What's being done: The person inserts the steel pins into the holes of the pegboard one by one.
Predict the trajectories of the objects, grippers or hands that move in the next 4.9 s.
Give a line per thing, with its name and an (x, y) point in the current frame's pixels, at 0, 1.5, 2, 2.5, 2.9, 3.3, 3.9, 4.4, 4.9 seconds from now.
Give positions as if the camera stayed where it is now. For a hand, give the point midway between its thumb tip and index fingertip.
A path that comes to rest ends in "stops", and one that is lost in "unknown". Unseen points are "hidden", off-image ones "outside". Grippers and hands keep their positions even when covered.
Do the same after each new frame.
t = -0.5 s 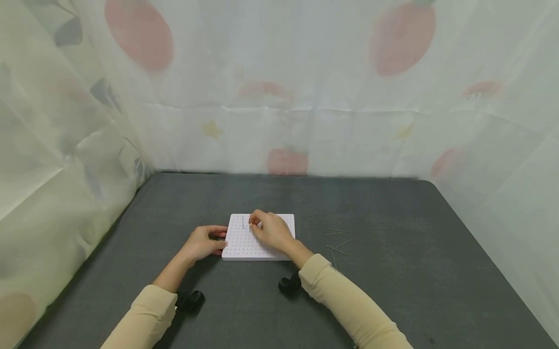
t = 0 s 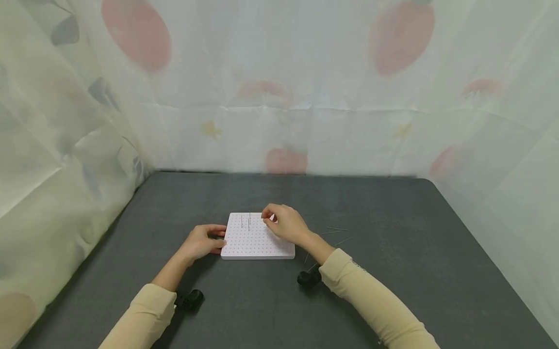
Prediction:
right hand: (257, 221) (322, 219) (329, 226) (329, 229) (332, 228) (335, 229) (335, 228) (334, 224) (327, 216)

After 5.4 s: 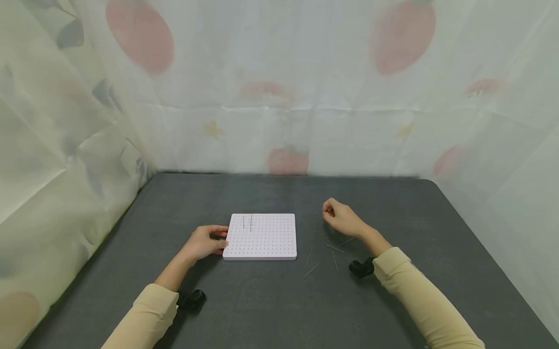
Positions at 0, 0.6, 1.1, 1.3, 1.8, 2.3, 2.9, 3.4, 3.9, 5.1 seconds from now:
thin steel pin: (323, 217) (306, 219) (291, 222) (285, 223) (270, 223) (261, 223) (255, 225) stops
right hand: (318, 214) (300, 216) (285, 218) (279, 219) (265, 220) (256, 221) (249, 224) (249, 227) (248, 227) (280, 223)

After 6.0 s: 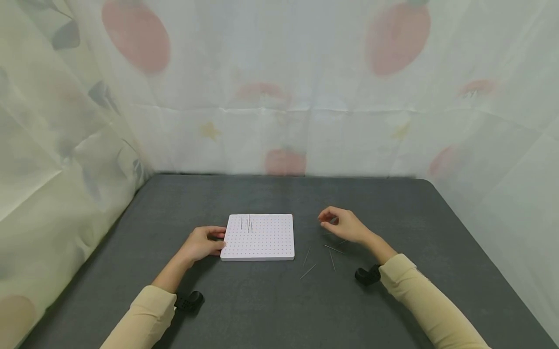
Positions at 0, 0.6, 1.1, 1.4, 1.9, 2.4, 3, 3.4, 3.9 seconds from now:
thin steel pin: (330, 235) (330, 235) (330, 234) (330, 234) (329, 233) (328, 232) (317, 223) (306, 219) (290, 219)
right hand: (315, 223) (321, 232) (322, 235) (322, 236) (322, 236) (321, 233) (310, 222) (299, 218) (283, 213)

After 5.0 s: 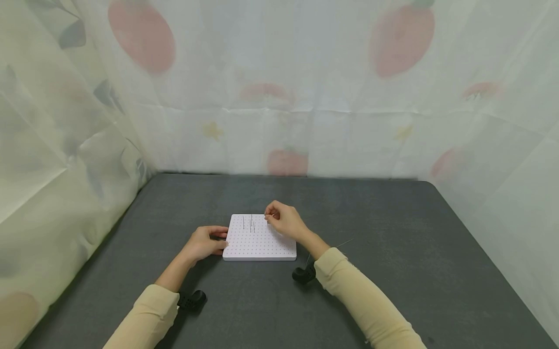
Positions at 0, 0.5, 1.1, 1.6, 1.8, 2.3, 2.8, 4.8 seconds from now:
right hand: (260, 217) (253, 219) (252, 220) (251, 222) (252, 222) (253, 223) (257, 221) (323, 234)

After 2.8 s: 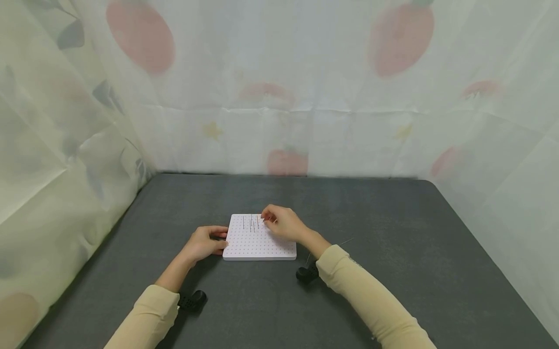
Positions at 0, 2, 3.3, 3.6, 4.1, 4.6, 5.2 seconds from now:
thin steel pin: (344, 242) (344, 242) (345, 242) (345, 242) (345, 241) (342, 233) (331, 232)
right hand: (258, 221) (323, 233) (339, 244) (339, 244) (340, 243) (336, 233) (325, 230)

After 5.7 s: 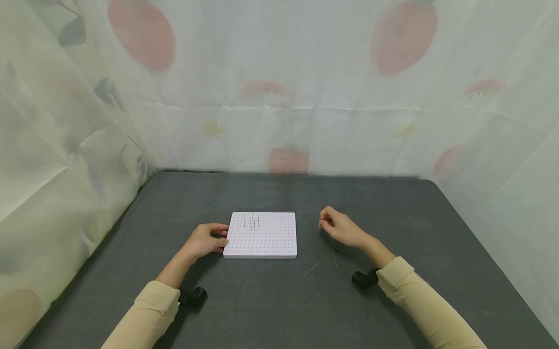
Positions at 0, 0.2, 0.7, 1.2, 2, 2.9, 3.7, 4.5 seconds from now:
thin steel pin: (320, 229) (314, 228) (302, 229) (289, 230) (270, 228) (259, 230) stops
right hand: (315, 223) (310, 222) (298, 224) (286, 225) (265, 224) (254, 227) (253, 229) (258, 227)

